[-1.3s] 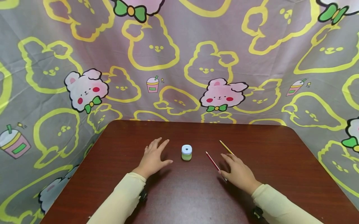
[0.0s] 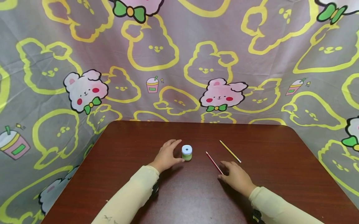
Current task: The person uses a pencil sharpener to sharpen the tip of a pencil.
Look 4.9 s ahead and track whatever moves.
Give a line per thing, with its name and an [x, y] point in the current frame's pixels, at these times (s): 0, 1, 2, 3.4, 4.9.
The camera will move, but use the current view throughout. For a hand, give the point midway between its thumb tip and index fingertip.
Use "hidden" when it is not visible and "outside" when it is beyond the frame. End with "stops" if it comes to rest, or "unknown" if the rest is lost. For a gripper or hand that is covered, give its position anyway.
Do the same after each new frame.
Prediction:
green and pale blue pencil sharpener: [187, 152] [187, 152] [186, 152] [182, 148] [180, 155]
red and pink pencil: [216, 165] [216, 165] [215, 165] [215, 160] [216, 157]
right hand: [219, 171] [220, 174] [219, 173] [222, 167] [224, 161]

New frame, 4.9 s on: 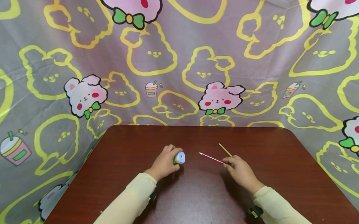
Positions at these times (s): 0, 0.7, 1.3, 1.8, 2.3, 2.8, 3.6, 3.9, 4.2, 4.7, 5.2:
green and pale blue pencil sharpener: [179, 158] [179, 160] [182, 162] [183, 164] [183, 165] [183, 166] [183, 167] [184, 168] [184, 169] [184, 168] [182, 165]
red and pink pencil: [214, 159] [211, 160] [208, 162] [206, 163] [204, 164] [203, 165] [202, 165] [203, 166] [203, 167] [202, 166] [201, 163]
left hand: [180, 159] [181, 160] [183, 163] [184, 164] [185, 165] [186, 167] [185, 167] [186, 168] [186, 169] [186, 168] [183, 164]
right hand: [223, 164] [219, 164] [217, 165] [216, 165] [214, 165] [211, 166] [210, 165] stops

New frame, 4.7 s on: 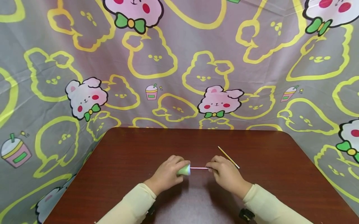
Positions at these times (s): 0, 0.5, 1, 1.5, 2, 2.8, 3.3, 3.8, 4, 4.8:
green and pale blue pencil sharpener: [184, 170] [182, 167] [179, 166] [179, 167] [180, 169] [177, 166] stops
left hand: [186, 170] [183, 166] [181, 166] [181, 167] [182, 170] [179, 166] stops

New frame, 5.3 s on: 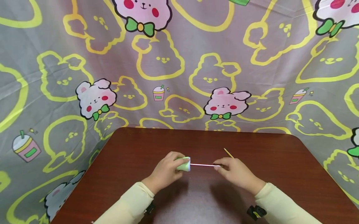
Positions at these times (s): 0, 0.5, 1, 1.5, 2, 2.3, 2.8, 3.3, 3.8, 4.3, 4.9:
red and pink pencil: [204, 165] [203, 164] [203, 167] [204, 172] [203, 167] [201, 165] [202, 166] [203, 167] [203, 168] [204, 168] [203, 166]
right hand: [214, 166] [213, 164] [215, 168] [214, 177] [212, 166] [213, 164] [214, 165] [213, 167] [212, 172] [212, 163] [215, 166]

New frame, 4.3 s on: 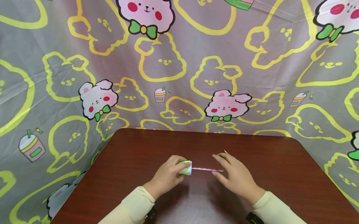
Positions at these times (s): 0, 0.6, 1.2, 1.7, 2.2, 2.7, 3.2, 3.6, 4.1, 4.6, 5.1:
right hand: [213, 164] [216, 168] [216, 167] [215, 178] [213, 164] [212, 163] [213, 168] [214, 170] [213, 181] [210, 168] [211, 164]

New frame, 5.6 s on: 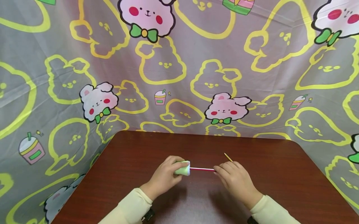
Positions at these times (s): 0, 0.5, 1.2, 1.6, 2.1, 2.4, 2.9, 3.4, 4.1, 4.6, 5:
right hand: [214, 170] [216, 171] [214, 181] [210, 171] [211, 166] [212, 166] [214, 171] [215, 171] [212, 180] [212, 173] [212, 163]

